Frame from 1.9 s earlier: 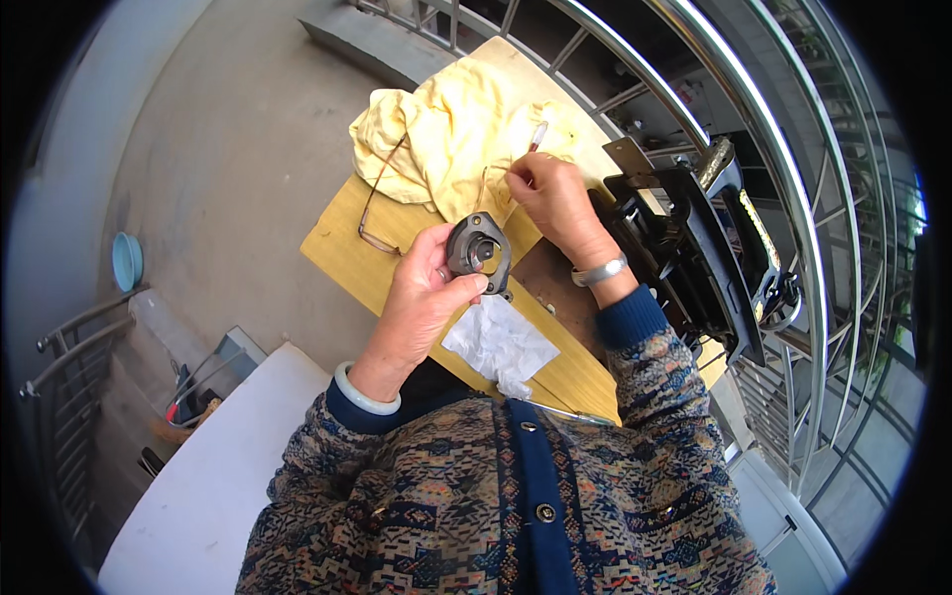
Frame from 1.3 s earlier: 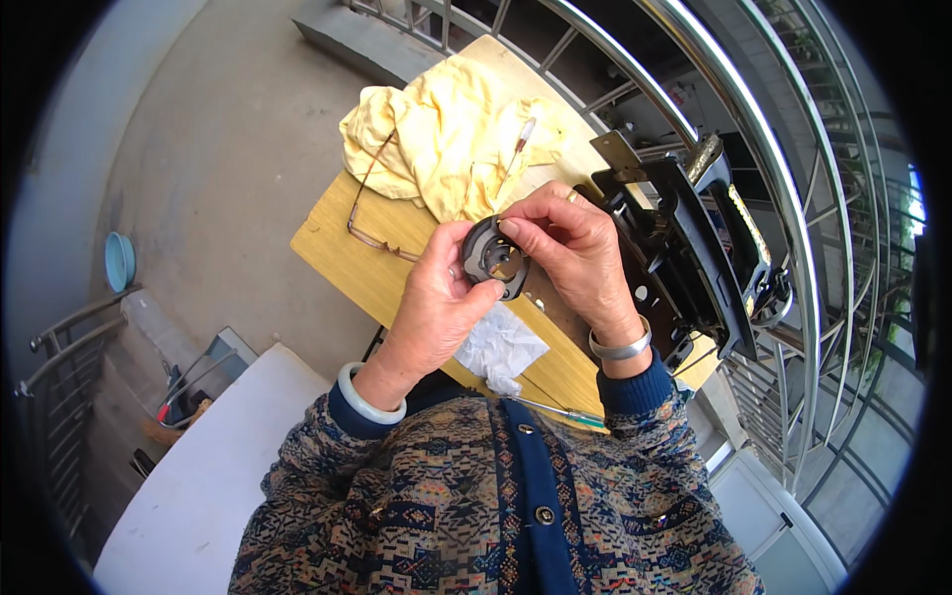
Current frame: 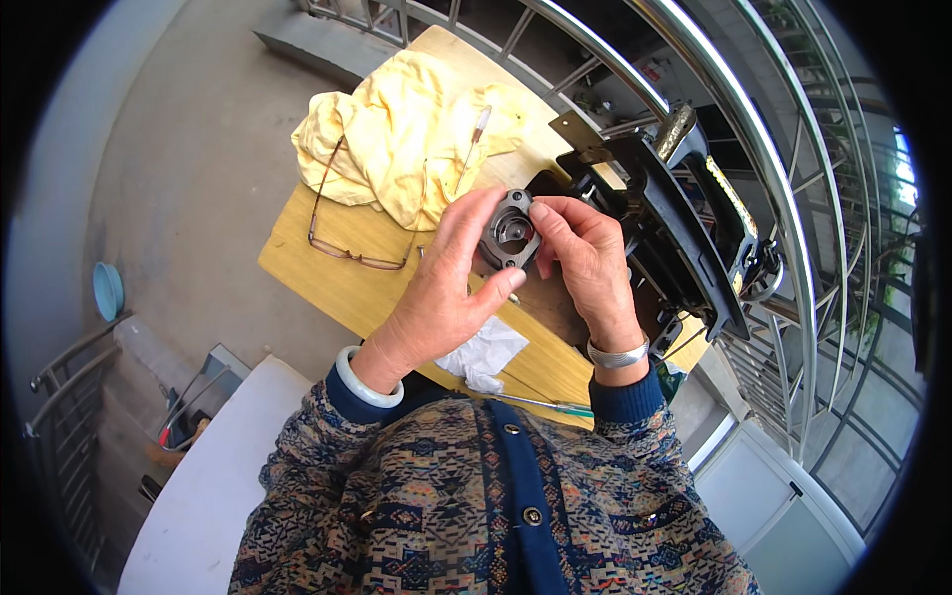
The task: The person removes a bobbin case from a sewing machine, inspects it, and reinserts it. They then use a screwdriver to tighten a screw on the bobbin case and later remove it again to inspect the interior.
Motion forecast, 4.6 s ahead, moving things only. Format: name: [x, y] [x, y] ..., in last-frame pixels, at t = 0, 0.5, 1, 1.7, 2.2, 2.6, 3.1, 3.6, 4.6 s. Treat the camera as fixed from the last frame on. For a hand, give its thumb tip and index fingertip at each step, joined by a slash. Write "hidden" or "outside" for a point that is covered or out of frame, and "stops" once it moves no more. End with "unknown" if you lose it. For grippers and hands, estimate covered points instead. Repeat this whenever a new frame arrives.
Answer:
round dark metal bobbin case housing: [510, 231] [529, 217] [543, 200] [583, 186] [606, 201] [599, 199] [596, 196] [607, 192] hidden
left hand: [508, 269]/[494, 187] [532, 271]/[536, 177] [548, 246]/[540, 166] [567, 189]/[581, 180] [607, 189]/[612, 212] [605, 181]/[605, 212] [598, 178]/[602, 215] [603, 172]/[615, 213] [609, 238]/[608, 199]
right hand: [536, 208]/[521, 213] [549, 187]/[537, 191] [574, 177]/[558, 182] [714, 250]/[707, 235] [703, 243]/[700, 230] [699, 240]/[694, 225] [710, 251]/[705, 237] [721, 259]/[713, 246] [624, 254]/[606, 208]

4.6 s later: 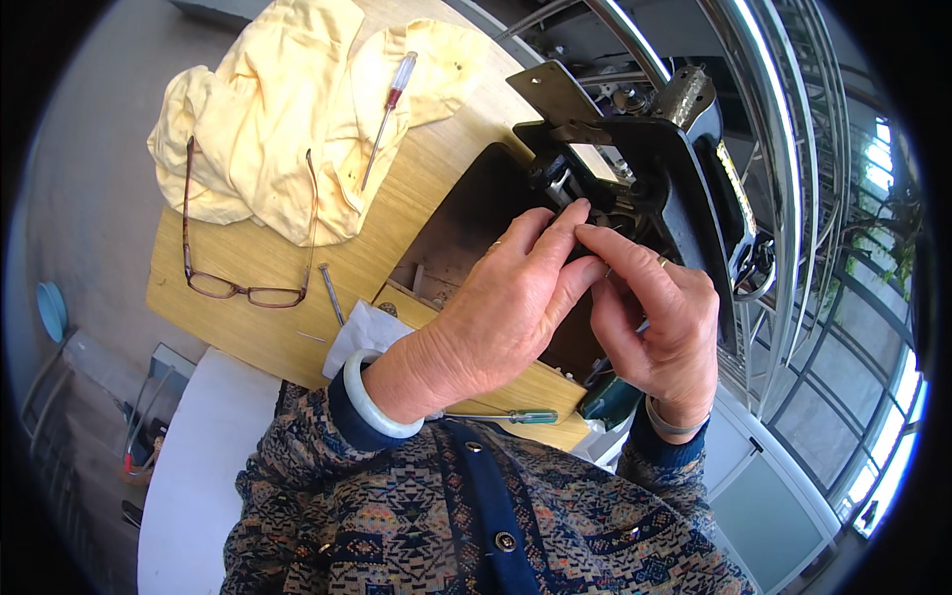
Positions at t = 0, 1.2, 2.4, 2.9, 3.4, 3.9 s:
round dark metal bobbin case housing: hidden [569, 223] [388, 244] [400, 250] [419, 254] [479, 275]
left hand: [587, 266]/[588, 203] [556, 219]/[575, 184] [318, 217]/[394, 194] [339, 223]/[407, 204] [361, 230]/[426, 211] [409, 246]/[490, 216]
right hand: [606, 287]/[589, 227] [608, 274]/[616, 212] [508, 219]/[515, 212] [503, 211]/[507, 205] [500, 237]/[501, 242] [526, 346]/[536, 286]

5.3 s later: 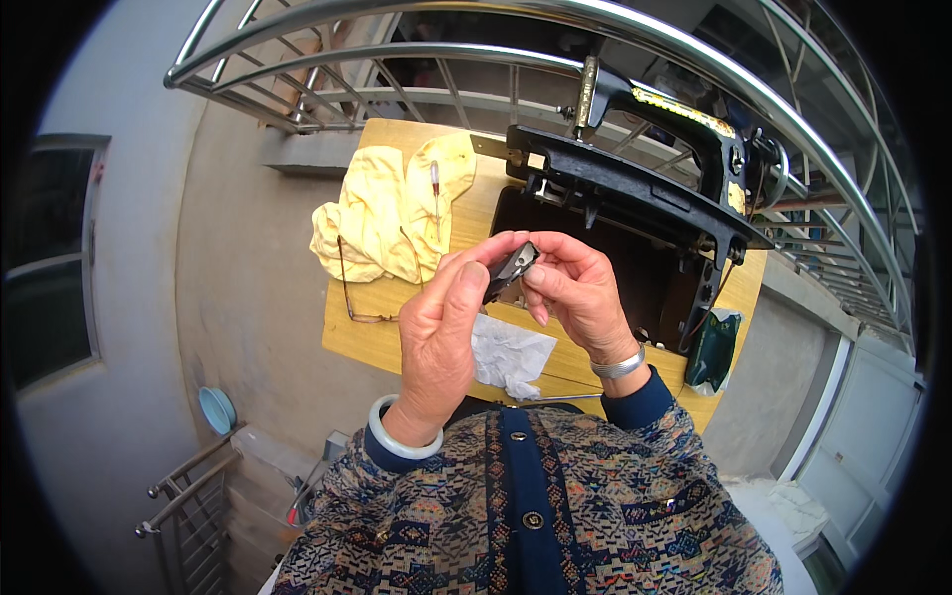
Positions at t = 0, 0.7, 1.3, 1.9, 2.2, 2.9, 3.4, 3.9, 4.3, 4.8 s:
round dark metal bobbin case housing: [509, 271] [492, 275] [489, 267] [525, 256] [538, 239] [568, 192] [581, 190] stops
small metal screw: [524, 263] [511, 279] [507, 276] [539, 261] [570, 239] hidden hidden hidden [542, 118] hidden
left hand: [473, 263]/[512, 236] [450, 258]/[475, 251] [451, 254]/[489, 256] [489, 247]/[534, 254] [506, 233]/[548, 235] [554, 190]/[584, 200] [574, 196]/[577, 191] [579, 193]/[585, 190] [576, 196]/[581, 186] [581, 201]/[589, 187]
right hand: [532, 271]/[516, 240] [518, 276]/[505, 275] [514, 272]/[503, 273] [538, 257]/[534, 243] [569, 247]/[567, 228] [593, 146]/[594, 132] [593, 145]/[591, 129] [571, 134]/[563, 120] [552, 124]/[535, 108] [548, 105]/[544, 91]

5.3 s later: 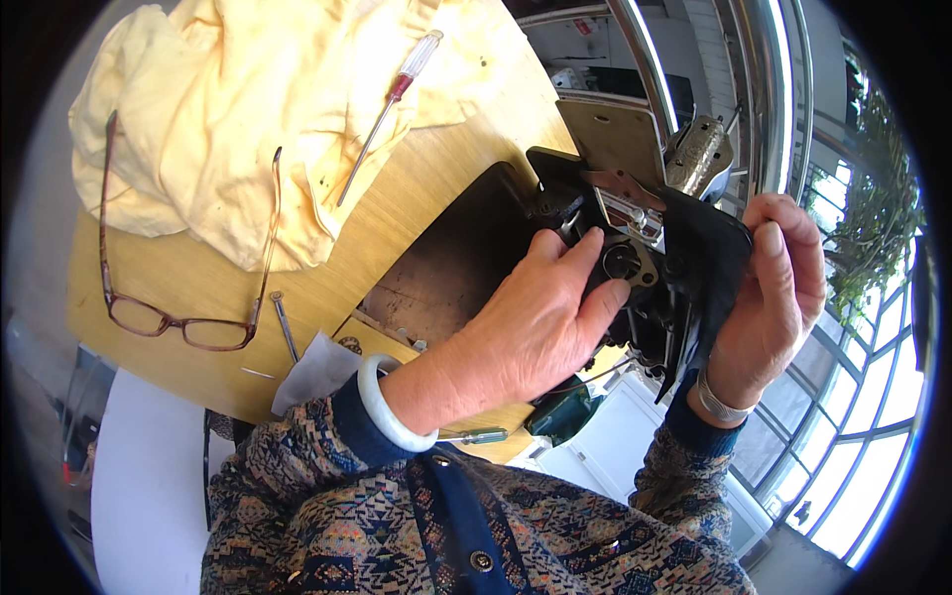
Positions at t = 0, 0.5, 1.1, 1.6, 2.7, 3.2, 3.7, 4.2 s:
round dark metal bobbin case housing: [622, 265] [625, 273] [624, 282] [623, 282] [618, 280] [610, 262] [600, 248] [603, 256]
small metal screw: hidden hidden hidden hidden hidden hidden [710, 156] [618, 266]
left hand: [628, 307]/[613, 236] [618, 311]/[611, 245] [618, 326]/[616, 245] [620, 332]/[601, 243] [620, 325]/[587, 246] [630, 292]/[599, 261] [620, 280]/[586, 238] [635, 286]/[598, 262]
right hand: [773, 231]/[765, 198] [776, 248]/[769, 215] [777, 253]/[771, 221] [783, 256]/[777, 221] [774, 238]/[764, 203] [758, 207]/[746, 169] [746, 191]/[742, 155] [653, 273]/[655, 260]

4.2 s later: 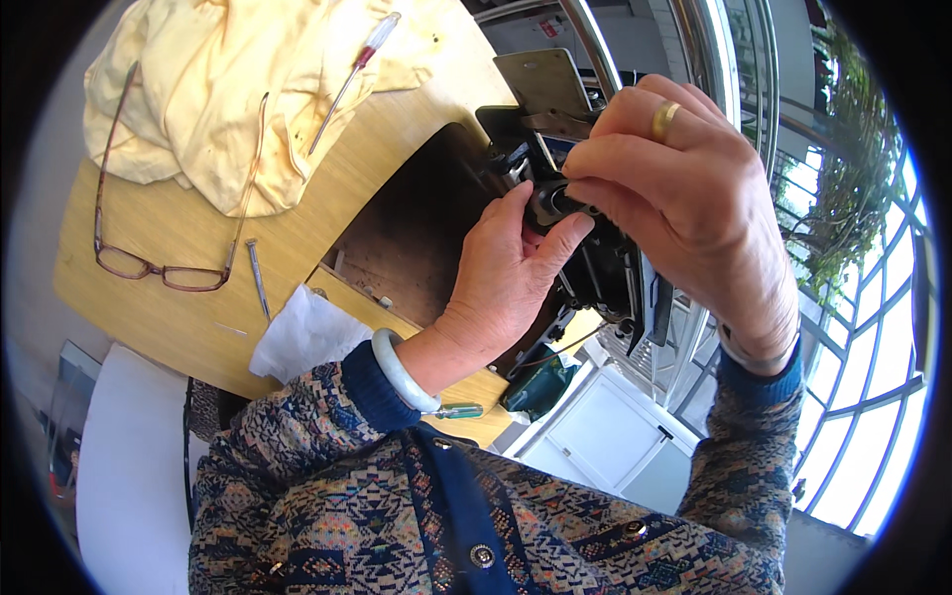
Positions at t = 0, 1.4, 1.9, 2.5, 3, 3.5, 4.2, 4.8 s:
round dark metal bobbin case housing: [556, 202] [551, 196] [550, 192] [536, 188] [543, 180] [558, 181] [538, 182] [519, 183]
left hand: [589, 224]/[554, 212] [596, 209]/[553, 214] [590, 204]/[558, 209] [575, 199]/[539, 205] [567, 191]/[542, 197] [575, 207]/[519, 173] [554, 210]/[547, 189] [551, 191]/[527, 208]
right hand: [595, 187]/[590, 166] [581, 175]/[592, 178] [589, 177]/[599, 175] [583, 186]/[584, 183] [597, 141]/[568, 124] [277, 268]/[295, 252] [363, 51]/[397, 58] [576, 342]/[567, 336]

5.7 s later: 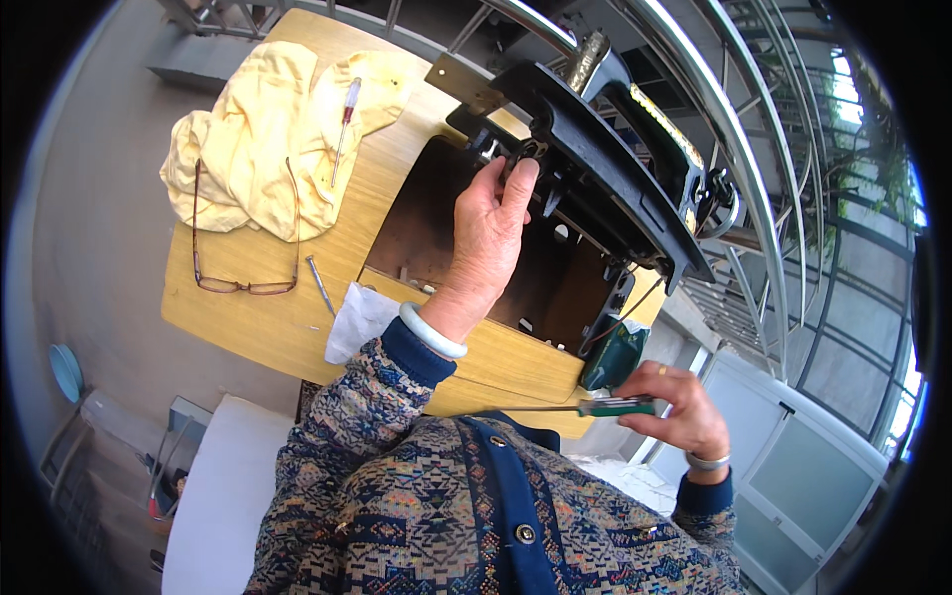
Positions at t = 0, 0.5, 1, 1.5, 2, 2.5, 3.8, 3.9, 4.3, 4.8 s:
round dark metal bobbin case housing: [525, 158] [538, 161] [540, 162] [541, 163] [541, 165] stops
green-handled screwdriver: [573, 408] [746, 137] [457, 22] [452, 31] [445, 36] [444, 37] [469, 27] [467, 28] [462, 25] [459, 35]
left hand: [535, 163]/[534, 167] [550, 164]/[544, 178] [555, 163]/[545, 175] [558, 167]/[545, 174] [557, 170]/[546, 176] stops

